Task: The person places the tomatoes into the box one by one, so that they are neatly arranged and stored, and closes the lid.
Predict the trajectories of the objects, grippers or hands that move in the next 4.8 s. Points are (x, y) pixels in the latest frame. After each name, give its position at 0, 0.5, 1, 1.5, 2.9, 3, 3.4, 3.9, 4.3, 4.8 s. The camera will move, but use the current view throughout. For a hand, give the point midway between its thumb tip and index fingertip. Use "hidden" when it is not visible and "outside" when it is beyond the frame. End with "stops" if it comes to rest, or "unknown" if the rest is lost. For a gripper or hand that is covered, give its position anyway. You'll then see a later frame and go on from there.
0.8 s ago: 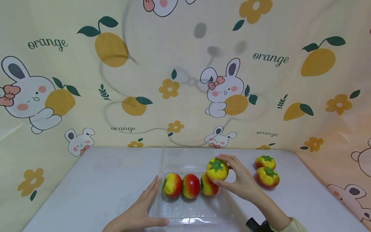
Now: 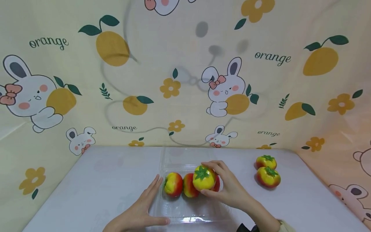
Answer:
red and yellow tomato with green stem: (205, 179) (189, 188) (181, 196) (177, 202) (173, 204) stops
right hand: (204, 177) (189, 187) (182, 194) (175, 198) (175, 198) (175, 199) (175, 199) (188, 190) (201, 182) (215, 178)

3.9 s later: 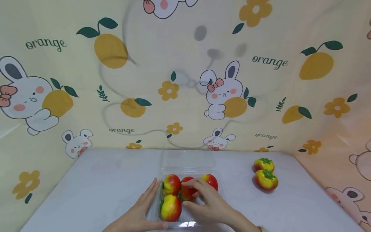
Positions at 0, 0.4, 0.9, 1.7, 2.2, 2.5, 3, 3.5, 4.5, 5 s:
right hand: (186, 193) (199, 185) (213, 181) (228, 180) (234, 179) (238, 177) (246, 174) (256, 172) (269, 173) (270, 174)

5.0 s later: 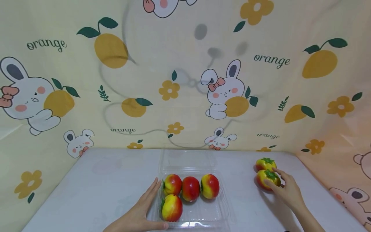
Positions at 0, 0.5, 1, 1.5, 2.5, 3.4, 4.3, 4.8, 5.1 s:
red and yellow tomato with green stem: (268, 180) (268, 180) (268, 179) (263, 174) (252, 171) (235, 176) (224, 182) (218, 186) (216, 189)
right hand: (272, 174) (271, 173) (270, 173) (266, 170) (255, 167) (238, 170) (226, 176) (221, 182) (219, 185)

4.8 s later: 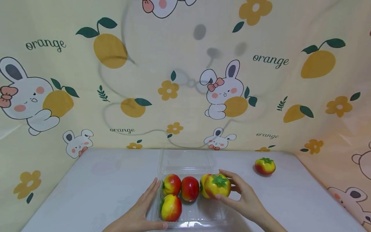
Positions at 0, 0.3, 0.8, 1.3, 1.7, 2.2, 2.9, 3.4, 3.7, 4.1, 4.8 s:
red and yellow tomato with green stem: (217, 186) (215, 189) (209, 195) (202, 199) (198, 202) (195, 207) stops
right hand: (220, 182) (218, 185) (210, 190) (203, 194) (199, 198) (196, 204) (194, 203) (193, 204) (196, 203) (206, 193) (218, 180)

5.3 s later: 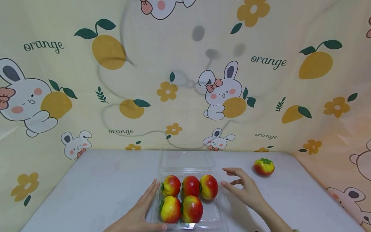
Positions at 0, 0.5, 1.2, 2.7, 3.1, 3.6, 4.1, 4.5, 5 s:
right hand: (225, 175) (233, 172) (244, 168) (269, 165) (272, 162) (270, 160) (270, 162) (268, 161) (268, 159)

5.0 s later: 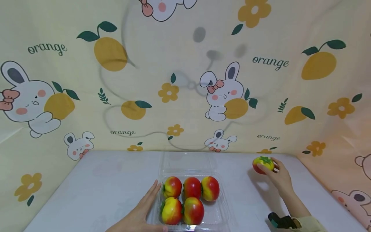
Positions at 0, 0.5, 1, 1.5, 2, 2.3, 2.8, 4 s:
red and yellow tomato with green stem: (263, 165) (261, 165) (255, 167) (248, 170) (240, 174) (235, 179) (227, 186) (217, 208)
right hand: (270, 161) (266, 161) (260, 162) (252, 165) (244, 170) (238, 175) (230, 182) (220, 204)

